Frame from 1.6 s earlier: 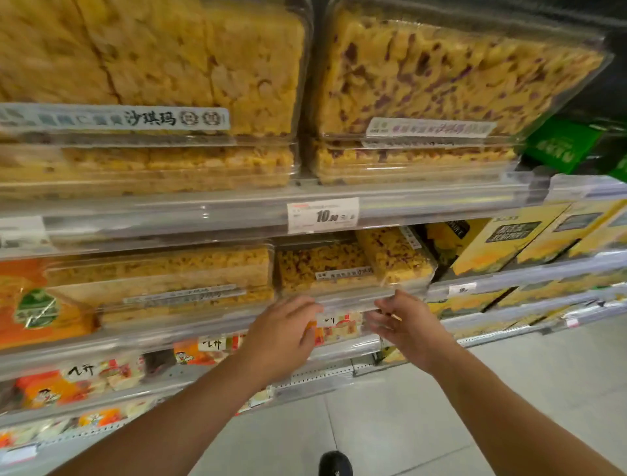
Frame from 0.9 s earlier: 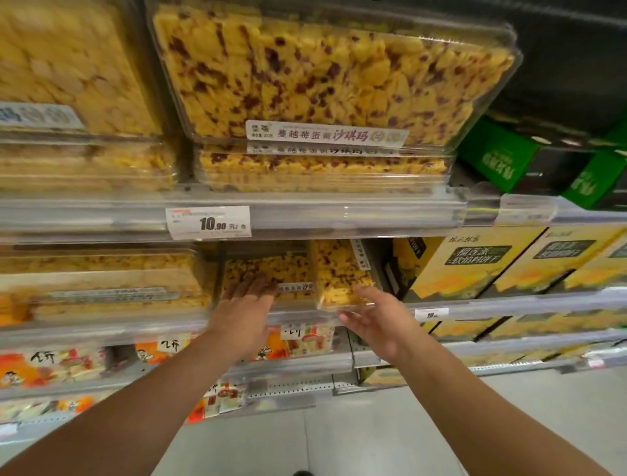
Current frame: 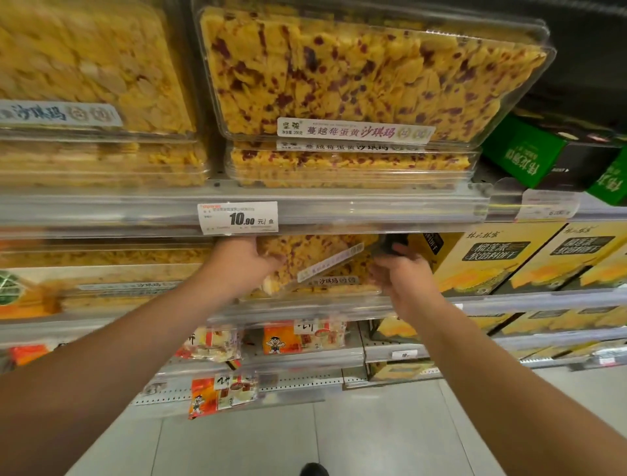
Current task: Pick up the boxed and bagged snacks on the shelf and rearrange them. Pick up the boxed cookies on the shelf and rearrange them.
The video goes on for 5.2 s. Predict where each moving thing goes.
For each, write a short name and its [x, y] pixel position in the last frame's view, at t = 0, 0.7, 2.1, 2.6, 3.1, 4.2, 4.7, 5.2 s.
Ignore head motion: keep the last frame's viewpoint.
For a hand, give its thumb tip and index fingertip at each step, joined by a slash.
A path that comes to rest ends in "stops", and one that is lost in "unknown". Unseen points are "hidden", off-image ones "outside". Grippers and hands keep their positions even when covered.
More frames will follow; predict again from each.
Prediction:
left hand: [286, 254]/[269, 235] [246, 253]/[238, 227] [238, 265]/[233, 220] [239, 273]/[234, 220] [239, 276]/[242, 223] [432, 259]/[440, 215] [473, 261]/[485, 212] [620, 217]/outside
right hand: [372, 263]/[382, 249] [380, 239]/[393, 234] [380, 264]/[385, 230] [375, 274]/[390, 232] [376, 276]/[394, 236] outside [603, 220]/[609, 167] [606, 218]/[608, 169]

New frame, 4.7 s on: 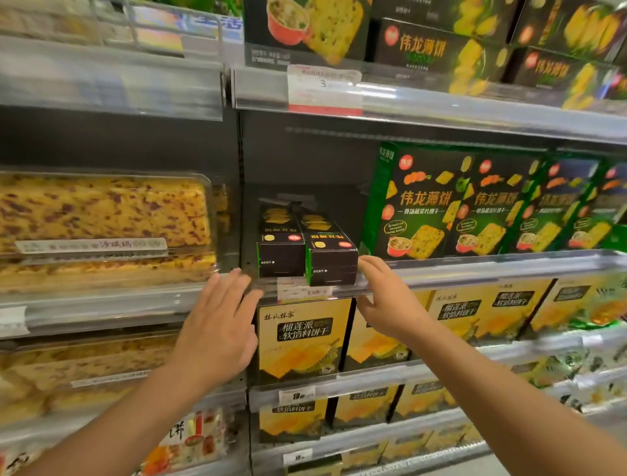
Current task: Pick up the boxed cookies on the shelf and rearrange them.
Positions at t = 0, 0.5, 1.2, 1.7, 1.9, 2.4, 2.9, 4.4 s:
slim black cracker box: [280, 241] [280, 241] [280, 241] [289, 239] [330, 189] [430, 41] [455, 18] outside
slim black cracker box: [327, 249] [327, 249] [362, 192] [368, 183] [406, 142] outside outside outside
left hand: [243, 343]/[248, 298] [326, 295]/[325, 236] [383, 185]/[344, 108] [283, 279]/[294, 235] [327, 213]/[333, 166] outside outside [383, 78]/[374, 76]
right hand: [357, 296]/[350, 254] [360, 294]/[348, 256] [358, 222]/[357, 152] [377, 201]/[377, 126] [411, 161]/[419, 75] outside outside outside

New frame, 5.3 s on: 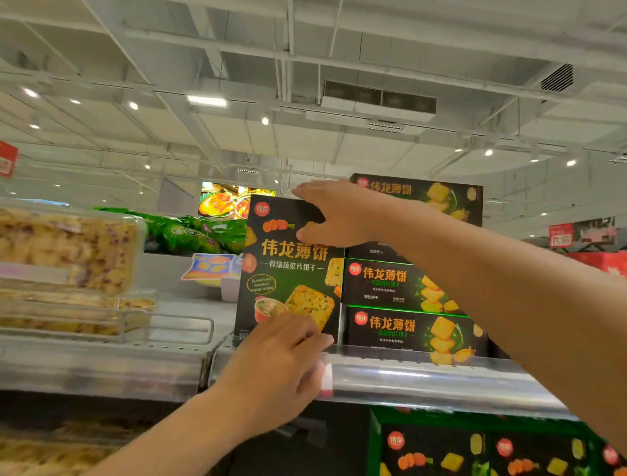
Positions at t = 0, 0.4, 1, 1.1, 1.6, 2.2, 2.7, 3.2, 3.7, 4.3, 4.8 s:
large green and black cracker box: [292, 270] [290, 269] [284, 226] [279, 250] [278, 473] outside outside outside [319, 472] stops
left hand: [316, 373]/[327, 349] [232, 334]/[222, 329] [232, 334]/[211, 343] [232, 337]/[208, 345] [232, 337]/[212, 343] [233, 328]/[212, 337] [231, 327]/[212, 335] [229, 323]/[209, 337] [251, 311]/[228, 325] [278, 323]/[261, 354] [285, 322]/[263, 352]
right hand: [297, 231]/[295, 200] [282, 233]/[286, 194] [285, 210]/[290, 136] [282, 237]/[291, 150] outside/[295, 376] [298, 464]/[295, 396] [312, 432]/[299, 378] [325, 444]/[319, 379] [398, 409]/[378, 375] [402, 204]/[401, 175] [395, 214]/[405, 177]

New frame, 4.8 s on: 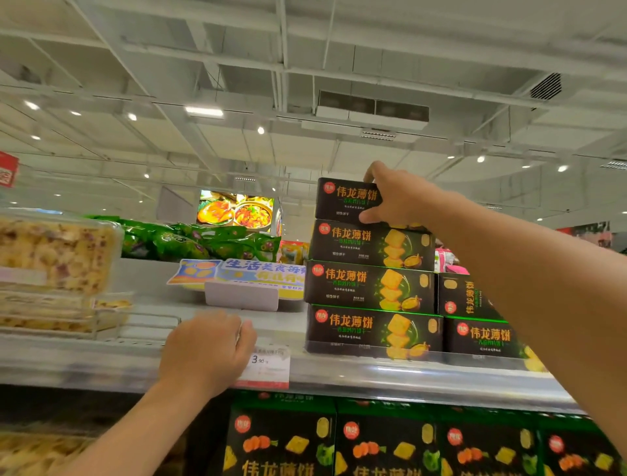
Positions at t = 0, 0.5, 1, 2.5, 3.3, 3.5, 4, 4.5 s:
slim black cracker box: [372, 203] [234, 178] [242, 309] [289, 316] stops
slim black cracker box: [372, 245] [372, 245] [372, 245] [385, 243] [286, 272] [291, 270] [300, 272] [289, 262]
left hand: [247, 319]/[228, 349] [159, 321]/[154, 312] [122, 334]/[112, 312] [216, 314]/[209, 285] [183, 316]/[158, 308] [184, 318]/[158, 310] [184, 320]/[167, 289] [205, 337]/[203, 311]
right hand: [356, 219]/[366, 185] [213, 189]/[214, 138] [204, 322]/[209, 283] [342, 253]/[343, 232] [208, 271]/[216, 247] [211, 271]/[217, 251] [211, 274]/[220, 255] [353, 319]/[347, 285]

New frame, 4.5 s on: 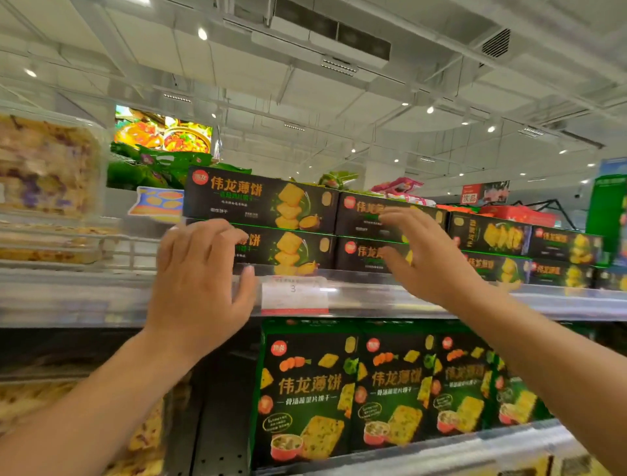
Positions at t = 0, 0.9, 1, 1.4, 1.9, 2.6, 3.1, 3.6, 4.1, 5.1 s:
large green and black cracker box: [609, 218] [609, 218] [609, 218] [609, 218] [609, 218] [609, 218] [609, 218] [609, 218] [617, 222] outside
left hand: [247, 267]/[235, 240] [479, 305]/[446, 277] [483, 302]/[455, 272] [599, 338]/[593, 305] [613, 313]/[583, 286] [622, 315]/[594, 292] outside outside outside outside
right hand: [383, 249]/[377, 217] [545, 341]/[527, 309] [571, 343]/[557, 311] [620, 340]/[610, 305] outside/[616, 303] outside/[625, 393] outside outside outside/[617, 220] outside

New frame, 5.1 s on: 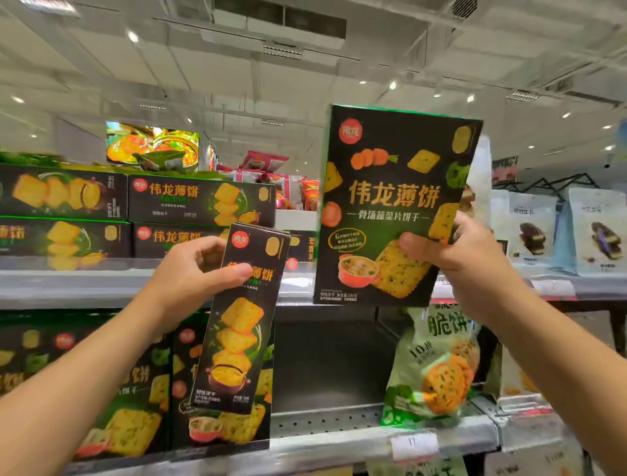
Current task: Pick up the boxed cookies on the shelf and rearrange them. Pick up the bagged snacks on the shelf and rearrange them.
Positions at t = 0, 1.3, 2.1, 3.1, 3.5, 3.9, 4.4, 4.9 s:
slim black cracker box: [242, 319] [246, 313] [298, 285] [349, 192] [341, 210] [340, 209] [335, 209] [335, 209]
large green and black cracker box: [395, 206] [318, 369] [315, 362] stops
left hand: [248, 269]/[251, 255] [251, 269]/[252, 256] [282, 232]/[276, 230] [254, 216]/[239, 175] [257, 216]/[240, 176] [260, 219]/[241, 161] [328, 294]/[322, 280] [429, 297]/[422, 274]
right hand: [401, 244]/[407, 215] [324, 394]/[332, 367] [300, 300]/[303, 268] [352, 190]/[331, 180] [339, 205]/[327, 200] [343, 206]/[320, 185] [450, 284]/[434, 257] [485, 321]/[463, 278]

